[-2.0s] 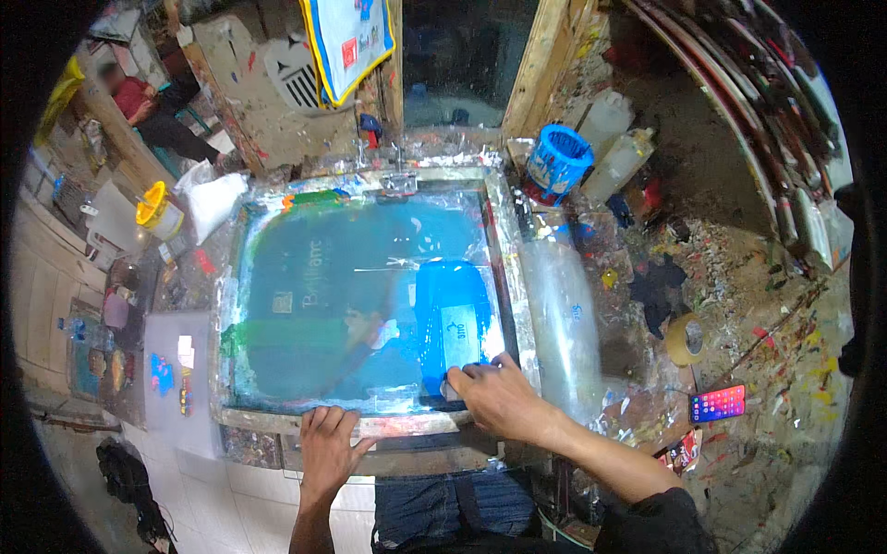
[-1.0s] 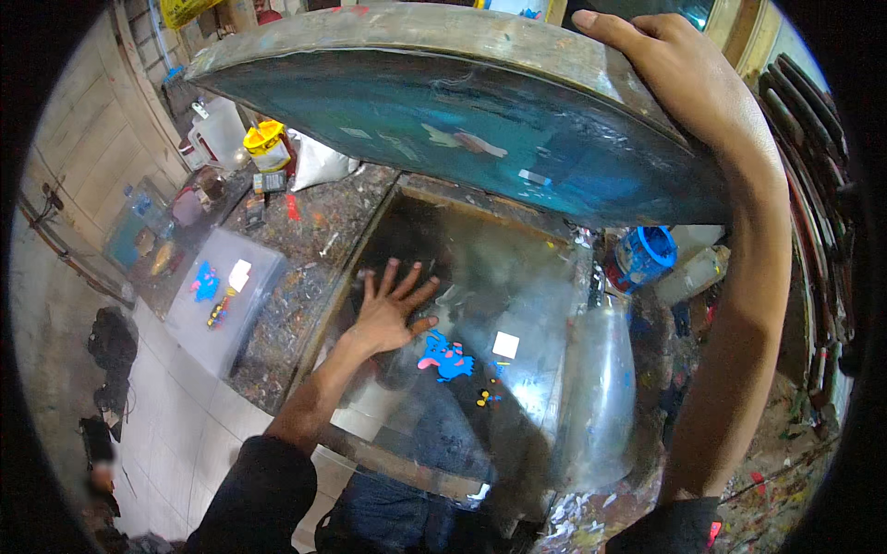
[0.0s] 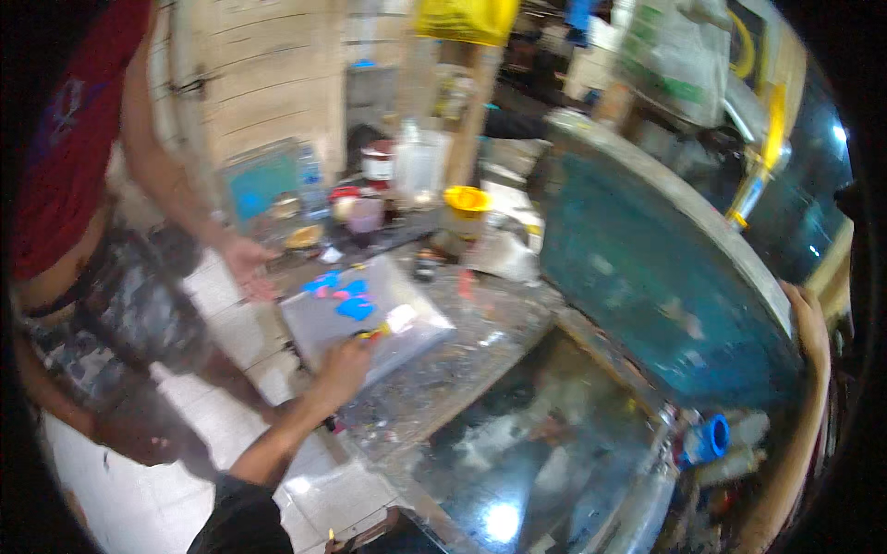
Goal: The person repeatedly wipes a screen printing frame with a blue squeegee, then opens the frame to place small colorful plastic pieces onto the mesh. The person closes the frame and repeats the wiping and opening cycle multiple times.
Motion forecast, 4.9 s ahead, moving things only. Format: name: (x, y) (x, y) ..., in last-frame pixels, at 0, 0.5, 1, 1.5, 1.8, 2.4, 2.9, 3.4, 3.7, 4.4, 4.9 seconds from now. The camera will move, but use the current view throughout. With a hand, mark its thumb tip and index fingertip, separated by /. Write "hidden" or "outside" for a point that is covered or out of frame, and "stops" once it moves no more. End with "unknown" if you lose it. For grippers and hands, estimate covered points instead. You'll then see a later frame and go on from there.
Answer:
wooden screen printing frame with teal mesh: (665, 270) (660, 285) (667, 294) (671, 295) (668, 294) (669, 295) (670, 296) (627, 387) (543, 424) stops
small ink-covered squeegee: hidden hidden hidden hidden hidden hidden hidden hidden (580, 500) (572, 492) (597, 476)
clear plastic sheet with blue cartoon print: (371, 319) (480, 419) (550, 487) (550, 486) (545, 484) (544, 484) (549, 482) (594, 498) hidden hidden hidden
curled translucent plastic film: (640, 512) (640, 512) (640, 525) (589, 510) stops
left hand: (358, 362)/(363, 347) (469, 479)/(483, 461) outside (484, 519)/(510, 491) (477, 518)/(504, 490) (475, 515)/(505, 487) (481, 524)/(511, 491) (548, 456)/(601, 411) (464, 507)/(470, 483) (457, 516)/(463, 489) (453, 514)/(461, 488)
right hand: (787, 284)/(782, 288) (768, 266)/(766, 278) (776, 276)/(768, 269) (782, 270)/(770, 261) (785, 266)/(773, 256) (786, 266)/(773, 255) (787, 269)/(773, 271) (696, 422)/(707, 434) (571, 496)/(586, 489) (573, 497)/(572, 487) (594, 483)/(597, 475)

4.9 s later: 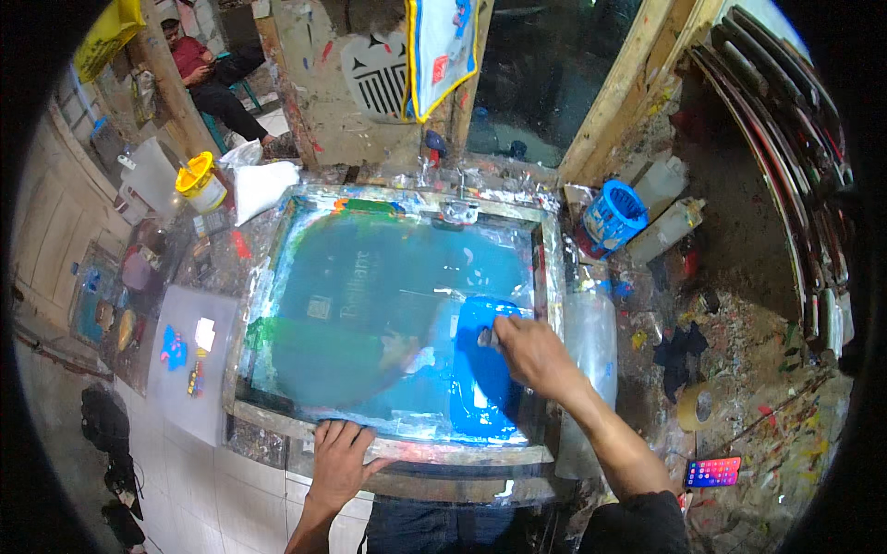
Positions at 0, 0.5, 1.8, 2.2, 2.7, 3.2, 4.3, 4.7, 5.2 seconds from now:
wooden screen printing frame with teal mesh: (395, 321) (394, 324) (418, 80) (417, 71) (399, 88) (396, 92) (404, 94) (405, 94) (419, 94)
small ink-covered squeegee: (502, 335) (506, 415) hidden hidden hidden hidden hidden hidden hidden
clear plastic sheet with blue cartoon print: (188, 352) (188, 352) (188, 352) (196, 353) (191, 355) (195, 351) (190, 360) (384, 435) (421, 408)
left hand: (389, 462)/(372, 435) (382, 461)/(362, 430) (151, 400)/(127, 388) (231, 393)/(226, 381) (173, 346)/(169, 349) (208, 365)/(205, 373) (190, 349)/(188, 344) (381, 462)/(386, 431) (444, 445)/(445, 405)
right hand: (503, 345)/(501, 335) (488, 427)/(504, 405) outside/(605, 17) outside outside outside/(577, 8) outside outside outside

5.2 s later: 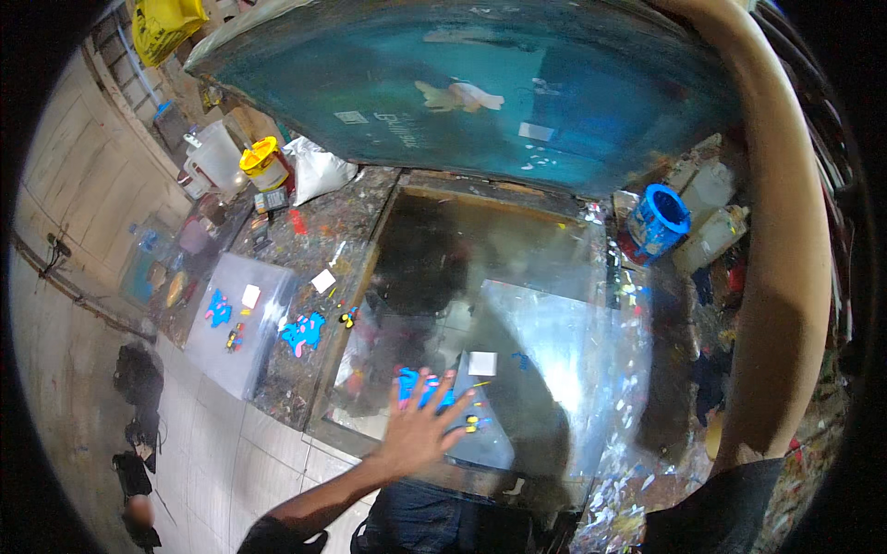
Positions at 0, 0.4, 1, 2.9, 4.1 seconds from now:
wooden screen printing frame with teal mesh: (464, 90) (473, 93) (468, 94) hidden (426, 299)
clear plastic sheet with blue cartoon print: (446, 391) (442, 377) (463, 392) (490, 353) hidden
left hand: (463, 434)/(471, 394) (401, 430)/(402, 389) (490, 443)/(484, 399) (443, 435)/(448, 386) (420, 439)/(408, 413)

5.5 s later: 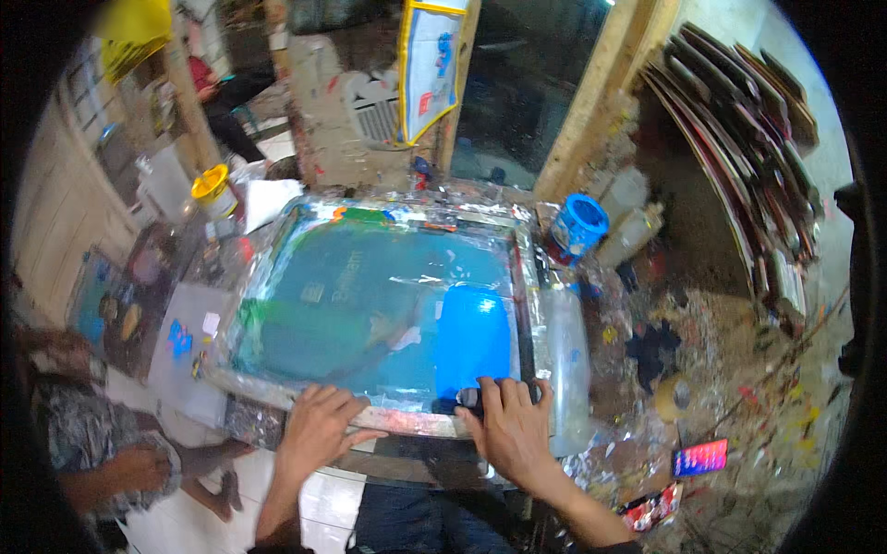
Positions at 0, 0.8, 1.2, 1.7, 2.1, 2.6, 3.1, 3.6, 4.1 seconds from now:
wooden screen printing frame with teal mesh: (381, 312) (388, 143) (390, 113) (397, 118) (405, 123) (413, 124) stops
clear plastic sheet with blue cartoon print: hidden (444, 355) (447, 355) (155, 341) (195, 327) (195, 327) hidden hidden hidden
clear plastic sheet with blue cartoon print: (284, 342) (284, 342) (284, 342) (284, 342) (425, 365) (426, 365) (440, 360) stops
left hand: (380, 436)/(361, 410) (407, 332)/(405, 301) (430, 328)/(435, 302) (226, 326)/(202, 296) (457, 422)/(468, 389) (426, 443)/(420, 407) (405, 443)/(410, 395) (404, 444)/(410, 395) (440, 443)/(433, 394)
right hand: (462, 415)/(482, 387) (523, 48)/(542, 64) (537, 40)/(561, 60) (543, 32)/(554, 48) (531, 27)/(531, 39) (512, 17)/(529, 31) (513, 7)/(502, 15) outside/(511, 4) (512, 2)/(512, 14)

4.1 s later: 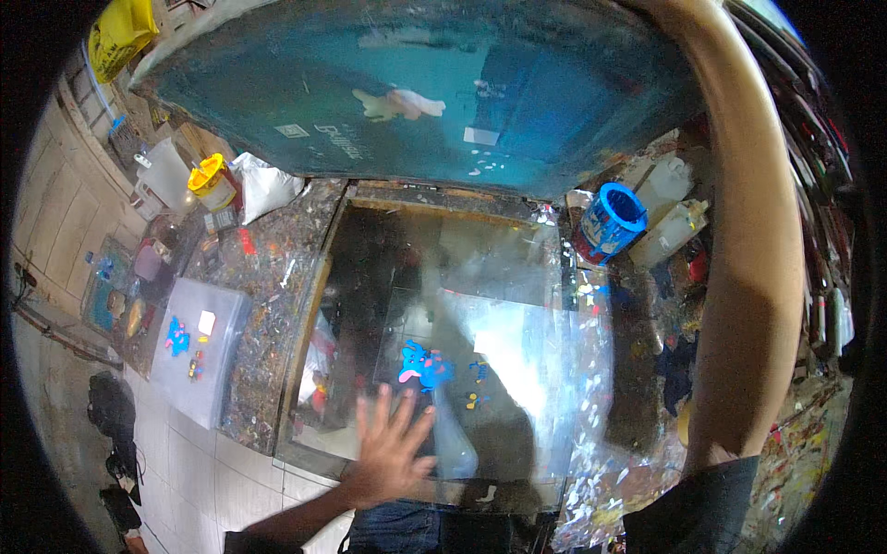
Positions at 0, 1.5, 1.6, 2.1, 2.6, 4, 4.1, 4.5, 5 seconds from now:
wooden screen printing frame with teal mesh: (413, 94) (387, 316) (387, 316) (387, 316) (374, 306) (399, 79) (403, 81) (393, 89) (399, 103)
clear plastic sheet with blue cartoon print: (446, 368) hidden hidden hidden hidden (154, 355) stops
clear plastic sheet with blue cartoon print: (191, 341) (191, 341) (191, 341) (191, 341) (191, 341) (191, 341) (191, 341) (193, 339) (431, 380)
left hand: (440, 459)/(436, 408) (375, 456)/(358, 428) (375, 457)/(357, 428) (364, 458)/(349, 430) (349, 427)/(310, 403) (185, 351)/(186, 355) (228, 358)/(211, 353) (219, 356)/(214, 360) (444, 438)/(458, 402)
right hand: outside (482, 412)/(469, 404) (491, 407)/(480, 391) (492, 414)/(478, 401) (453, 417)/(506, 412) outside/(594, 11) outside/(597, 9) outside/(574, 10) outside

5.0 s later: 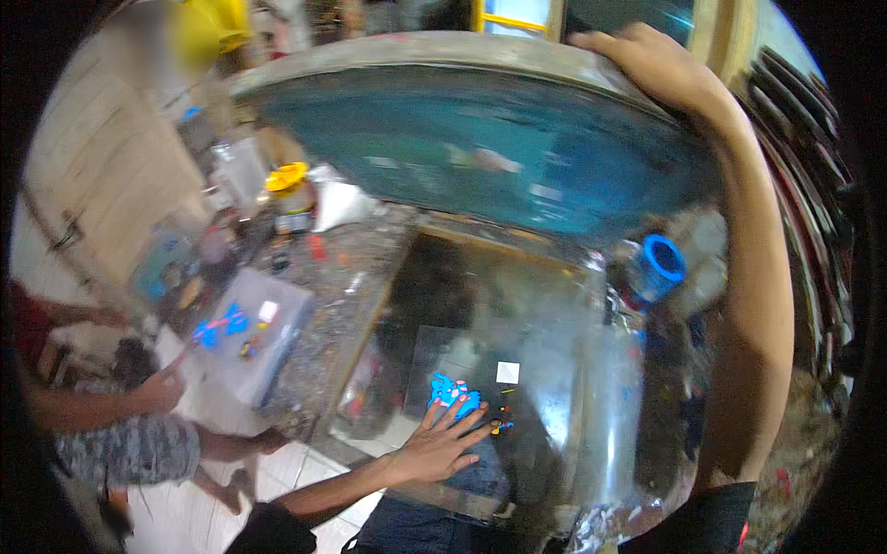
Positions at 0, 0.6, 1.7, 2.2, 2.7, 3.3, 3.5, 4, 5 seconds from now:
wooden screen printing frame with teal mesh: (478, 145) (490, 148) (509, 148) (508, 148) (471, 232) (460, 340) (460, 340) (461, 331) (481, 113)
small ink-covered squeegee: hidden hidden hidden hidden hidden (550, 378) (539, 413) (551, 431) hidden
clear plastic sheet with blue cartoon print: (474, 397) (490, 401) (500, 393) (501, 393) (512, 412) hidden hidden hidden (496, 384)
left hand: (474, 455)/(494, 423) (466, 473)/(472, 434) (450, 462)/(460, 421) (455, 461)/(464, 421) (476, 372)/(475, 321) (425, 463)/(415, 436) (425, 465)/(413, 439) (426, 435)/(408, 403) (449, 351)/(456, 322)
right hand: (606, 50)/(581, 37) (605, 35)/(598, 41) (610, 36)/(589, 43) (616, 35)/(607, 44) (604, 210)/(651, 227) (547, 381)/(549, 373) (540, 425)/(538, 416) (529, 425)/(565, 427) (583, 12)/(574, 14)

